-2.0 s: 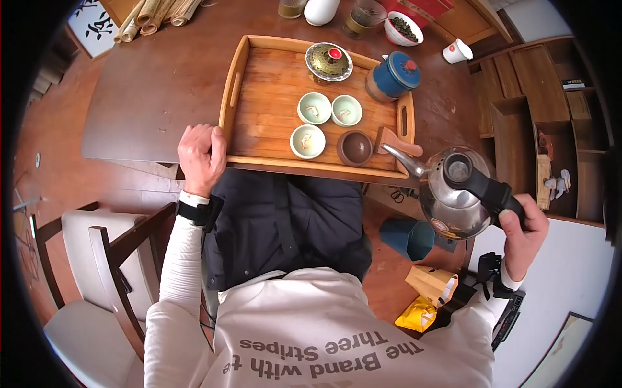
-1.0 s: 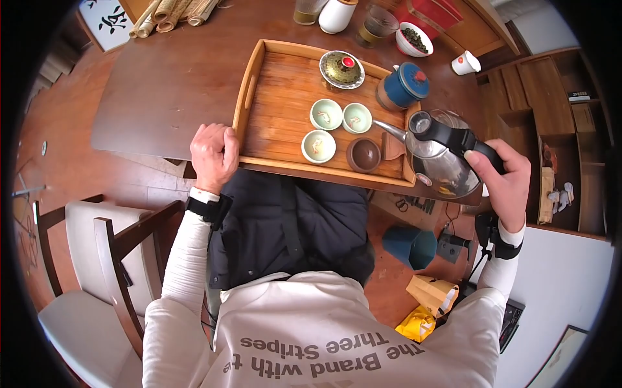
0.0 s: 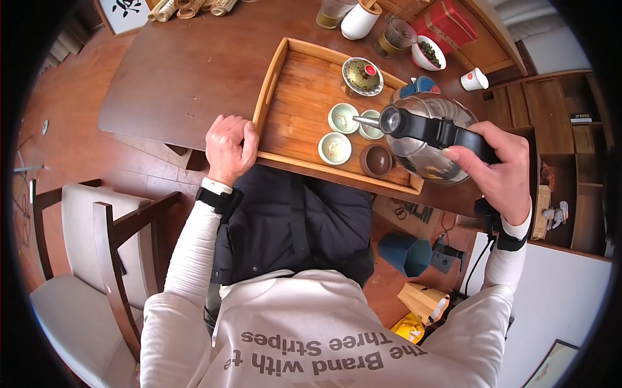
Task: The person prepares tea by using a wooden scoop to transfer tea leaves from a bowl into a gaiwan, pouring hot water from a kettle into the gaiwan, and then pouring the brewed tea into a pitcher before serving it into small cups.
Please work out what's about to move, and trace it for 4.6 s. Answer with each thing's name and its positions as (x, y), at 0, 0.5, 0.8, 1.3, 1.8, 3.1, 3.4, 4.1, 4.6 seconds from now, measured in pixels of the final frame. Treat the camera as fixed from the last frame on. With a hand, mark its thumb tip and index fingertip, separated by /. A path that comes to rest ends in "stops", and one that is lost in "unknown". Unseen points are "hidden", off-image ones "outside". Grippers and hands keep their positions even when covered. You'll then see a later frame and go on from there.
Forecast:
stainless steel kettle: (431, 138) (430, 168) (462, 182) (469, 172) (466, 156) (495, 200) (483, 198) (493, 199) (506, 200)
right hand: (449, 153)/(463, 140) (446, 190)/(464, 170) (476, 197)/(490, 183) (484, 183)/(496, 172) (482, 163)/(495, 150) (506, 234)/(497, 231) (492, 227)/(484, 224) (411, 16)/(416, 16) outside

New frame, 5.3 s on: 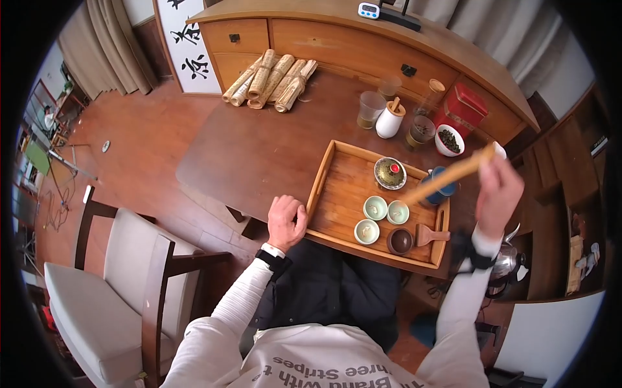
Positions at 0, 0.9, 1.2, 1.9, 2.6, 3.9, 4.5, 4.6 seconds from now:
bamboo tea tongs: (451, 175) (396, 267) (392, 264) (375, 256) (367, 266) (419, 215) stops
left hand: (303, 207)/(302, 210) (377, 283)/(387, 284) (375, 277)/(383, 285) (379, 282)/(374, 264) (373, 277)/(377, 270) (301, 190)/(299, 190) unknown
right hand: (482, 162)/(480, 162) (384, 277)/(377, 269) (385, 278)/(382, 265) (380, 275)/(378, 267) (377, 284)/(378, 276) (427, 220)/(431, 213) stops

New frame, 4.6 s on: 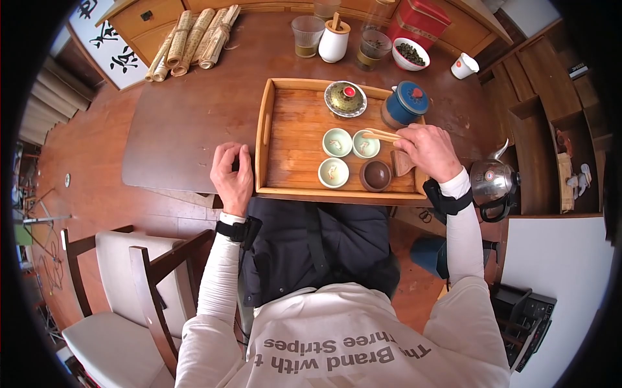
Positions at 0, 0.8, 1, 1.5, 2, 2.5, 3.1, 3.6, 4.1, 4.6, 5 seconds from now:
bamboo tea tongs: (389, 137) (400, 135) (396, 135) (398, 131) (405, 160) (390, 161) (405, 163) (392, 130) (386, 130) (396, 122) (405, 165)
pale green teacup: (365, 144) (378, 140) (374, 144) (375, 135) (421, 124) (407, 125) (414, 129) (369, 135) stops
right hand: (399, 142)/(402, 138) (415, 144)/(420, 145) (410, 138)/(416, 141) (414, 138)/(417, 134) (413, 165)/(397, 163) (396, 165)/(381, 166) (409, 165)/(397, 163) (406, 136)/(413, 136) (403, 140)/(398, 129) (414, 135)/(418, 130) (422, 174)/(426, 168)

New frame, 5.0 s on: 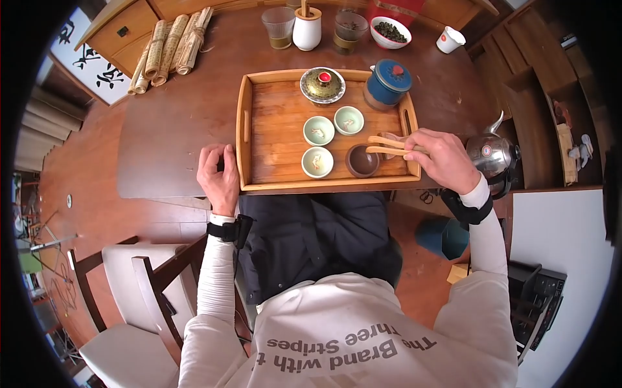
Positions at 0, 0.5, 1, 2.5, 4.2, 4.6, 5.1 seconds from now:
bamboo tea tongs: (391, 146) (384, 148) (387, 148) (376, 177) (402, 165) (386, 152) (378, 146)
brown clay teacup: (363, 160) (363, 159) (364, 154) (384, 146) (376, 158) (364, 160) (356, 159)
right hand: (411, 154)/(414, 148) (401, 153)/(397, 142) (405, 157)/(407, 153) (383, 184)/(370, 186) (411, 173)/(413, 164) (410, 161)/(402, 149) (405, 157)/(392, 148)

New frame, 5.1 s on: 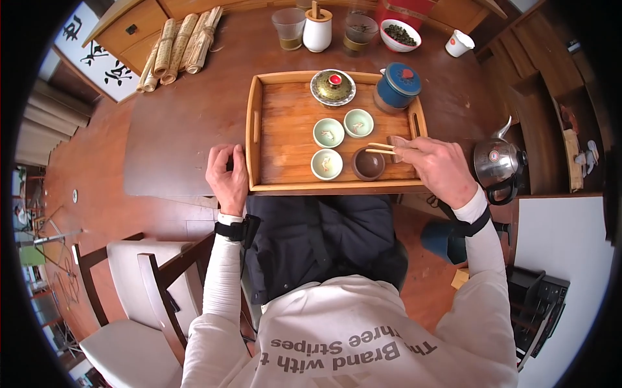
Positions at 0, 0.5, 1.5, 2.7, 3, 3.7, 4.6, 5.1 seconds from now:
bamboo tea tongs: (388, 149) (359, 172) (351, 166) (346, 171) (351, 171) (357, 182) stops
pale green teacup: (327, 164) (327, 164) (327, 164) (322, 163) (324, 161) (339, 157) (338, 154) (339, 150)
right hand: (414, 161)/(401, 152) (390, 180)/(373, 171) (379, 170)/(374, 166) (373, 173)/(365, 164) (372, 176)/(363, 165) (362, 198)/(348, 192) (366, 199)/(350, 191) (368, 200)/(352, 191)

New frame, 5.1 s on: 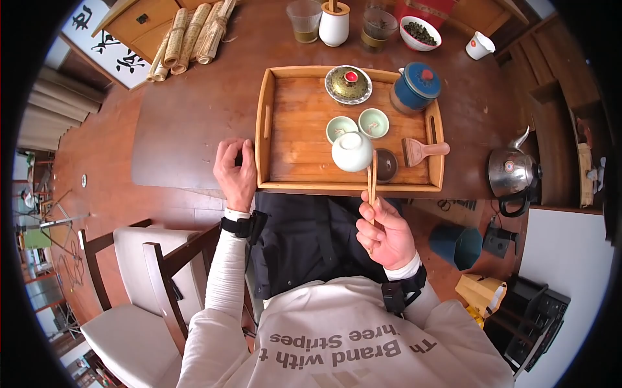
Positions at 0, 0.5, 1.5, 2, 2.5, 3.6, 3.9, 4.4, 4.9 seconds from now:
bamboo tea tongs: (372, 184) (365, 189) (347, 178) (346, 181) (346, 176) (358, 143) (359, 142) (361, 142) (369, 141)
pale green teacup: (352, 151) (345, 159) (326, 164) stops
right hand: (379, 206)/(362, 196) (373, 204)/(369, 191) (384, 184)/(359, 172) (375, 186)/(367, 180) (376, 184)/(367, 176) (393, 151)/(378, 139) (391, 151)/(375, 136) (382, 151)/(379, 140) (379, 161)/(371, 152)

